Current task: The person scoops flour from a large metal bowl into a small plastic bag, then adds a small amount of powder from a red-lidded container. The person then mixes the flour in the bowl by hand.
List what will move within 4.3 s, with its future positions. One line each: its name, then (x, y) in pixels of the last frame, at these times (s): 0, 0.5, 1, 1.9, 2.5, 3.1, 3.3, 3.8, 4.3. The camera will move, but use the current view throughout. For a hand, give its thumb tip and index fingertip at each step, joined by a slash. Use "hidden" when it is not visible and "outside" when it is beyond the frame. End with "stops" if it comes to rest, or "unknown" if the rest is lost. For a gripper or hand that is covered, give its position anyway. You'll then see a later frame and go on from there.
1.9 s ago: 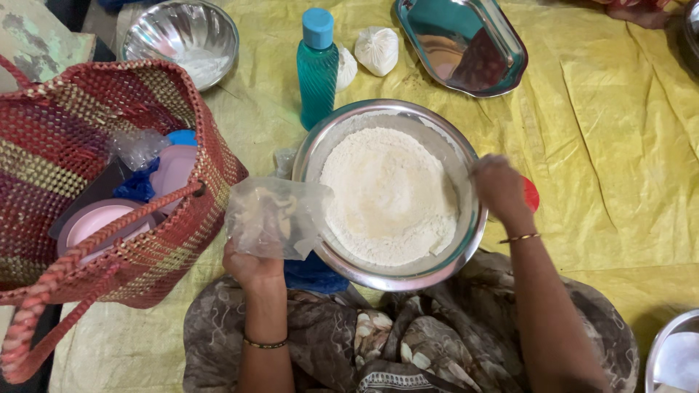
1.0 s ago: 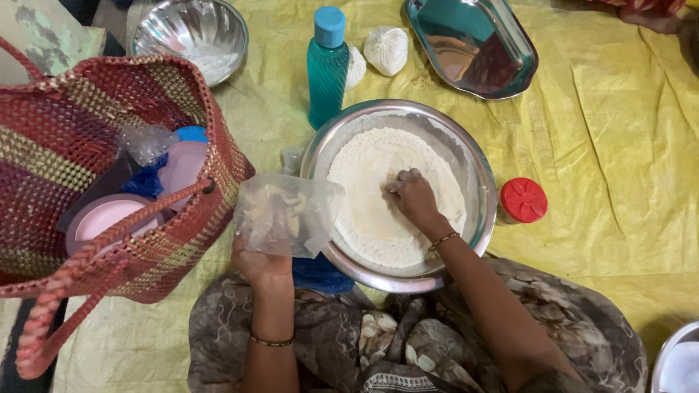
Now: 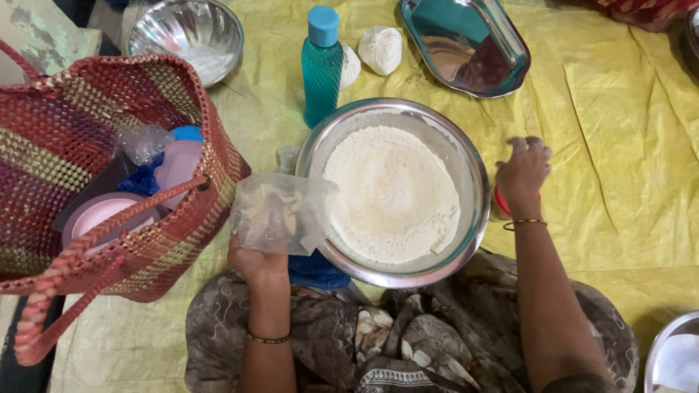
small clear plastic bag of powder: (282, 214) (279, 217) (300, 217) (310, 183) (333, 230) (349, 252) (361, 242) (347, 255) (352, 238)
left hand: (237, 224)/(246, 197) (239, 222)/(250, 196) (263, 222)/(276, 196) (265, 219)/(293, 188) (315, 262)/(334, 235) (362, 278)/(352, 240) (340, 252)/(336, 219) (355, 256)/(370, 233) (357, 242)/(353, 245)
right hand: (498, 164)/(510, 142) (359, 232)/(367, 194) (341, 222)/(349, 197) (365, 183)/(371, 170) (310, 287)/(301, 274) (377, 250)/(372, 242) (402, 234)/(403, 227) (375, 250)/(369, 244) (392, 268)/(362, 274)

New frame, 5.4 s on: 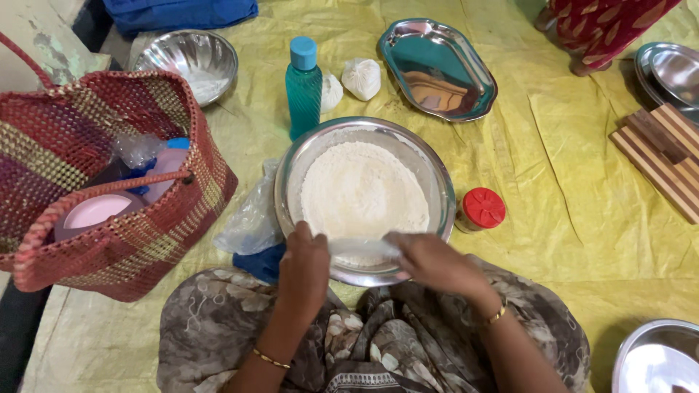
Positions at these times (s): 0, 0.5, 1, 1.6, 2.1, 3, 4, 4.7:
small clear plastic bag of powder: (360, 252) (363, 304) (347, 249) (345, 240) (338, 253) (290, 271) hidden hidden
left hand: (320, 247)/(318, 245) (364, 307)/(369, 309) (336, 254)/(339, 244) (338, 255)/(339, 228) (338, 252)/(319, 236) (304, 277)/(279, 248) (91, 201)/(56, 155) (287, 215)/(271, 200)
right hand: (392, 252)/(386, 248) (377, 280)/(366, 271) (361, 260)/(366, 236) (351, 267)/(346, 250) (353, 256)/(357, 248) (357, 246)/(359, 239) (410, 230)/(404, 215) (437, 222)/(421, 216)

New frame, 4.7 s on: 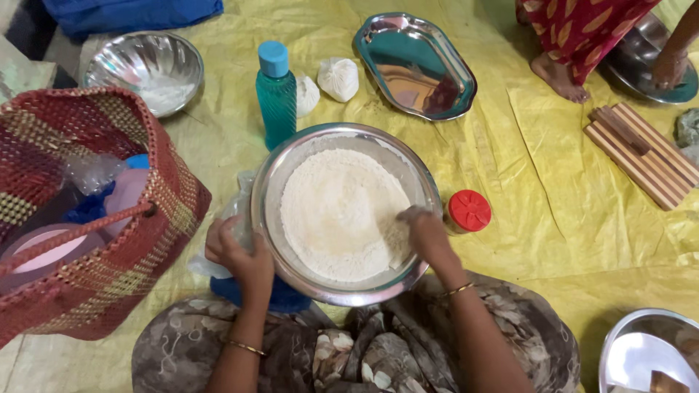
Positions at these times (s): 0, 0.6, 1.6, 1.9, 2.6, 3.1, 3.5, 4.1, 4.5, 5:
left hand: (256, 231)/(237, 216) (278, 230)/(250, 222) stops
right hand: (415, 224)/(398, 218) (367, 207)/(355, 196) (327, 238)/(326, 241) (339, 196)/(346, 195) (344, 182)/(331, 164) (345, 191)/(338, 180) (366, 189)/(357, 180) (379, 223)/(361, 231) (329, 241)/(337, 244) (348, 222)/(359, 208)

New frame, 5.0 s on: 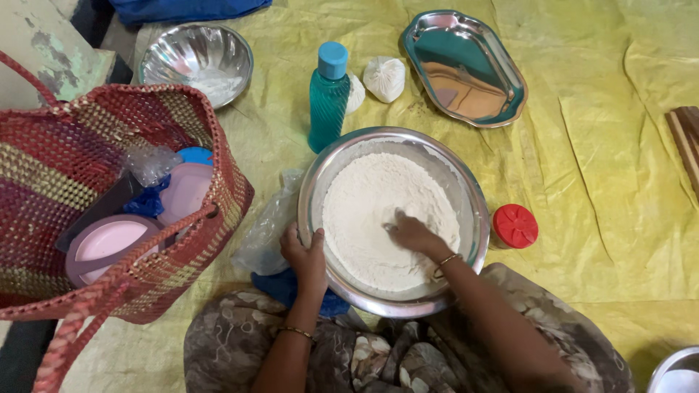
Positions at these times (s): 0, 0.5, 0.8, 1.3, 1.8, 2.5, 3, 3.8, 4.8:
right hand: (388, 227)/(399, 214) (387, 198)/(382, 186) (413, 214)/(395, 209) (371, 161)/(375, 162) (380, 280)/(364, 269) (414, 225)/(409, 217) (370, 170)/(373, 160) (404, 205)/(401, 195) (381, 272)/(375, 269)

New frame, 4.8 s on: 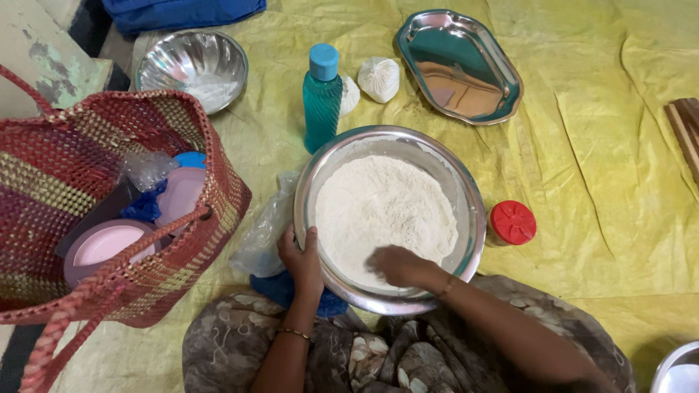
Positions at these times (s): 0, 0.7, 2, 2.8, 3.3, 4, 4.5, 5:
right hand: (376, 270)/(370, 268) (339, 212)/(334, 211) (369, 219)/(363, 208) (394, 194)/(402, 181) (333, 180)/(343, 168) (407, 204)/(406, 198) (373, 273)/(352, 252) (421, 279)/(406, 282)

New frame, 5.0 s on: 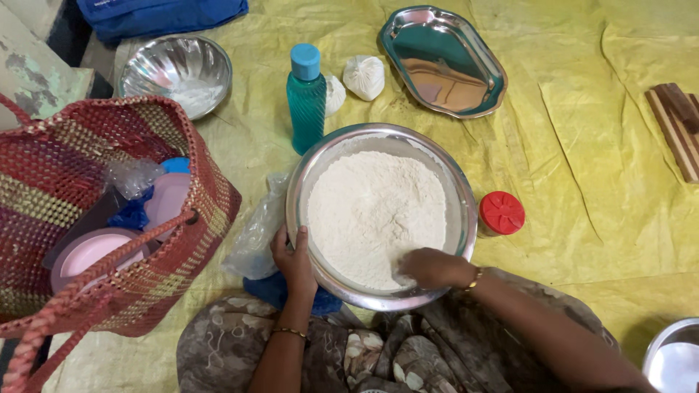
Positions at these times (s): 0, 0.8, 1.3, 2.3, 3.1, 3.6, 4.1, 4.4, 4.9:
right hand: (416, 274)/(401, 276) (386, 190)/(394, 180) (416, 250)/(406, 251) (320, 247)/(313, 232) (360, 228)/(337, 216) (429, 220)/(434, 220) (361, 220)/(349, 211) (409, 229)/(390, 231) (370, 251)/(376, 247)

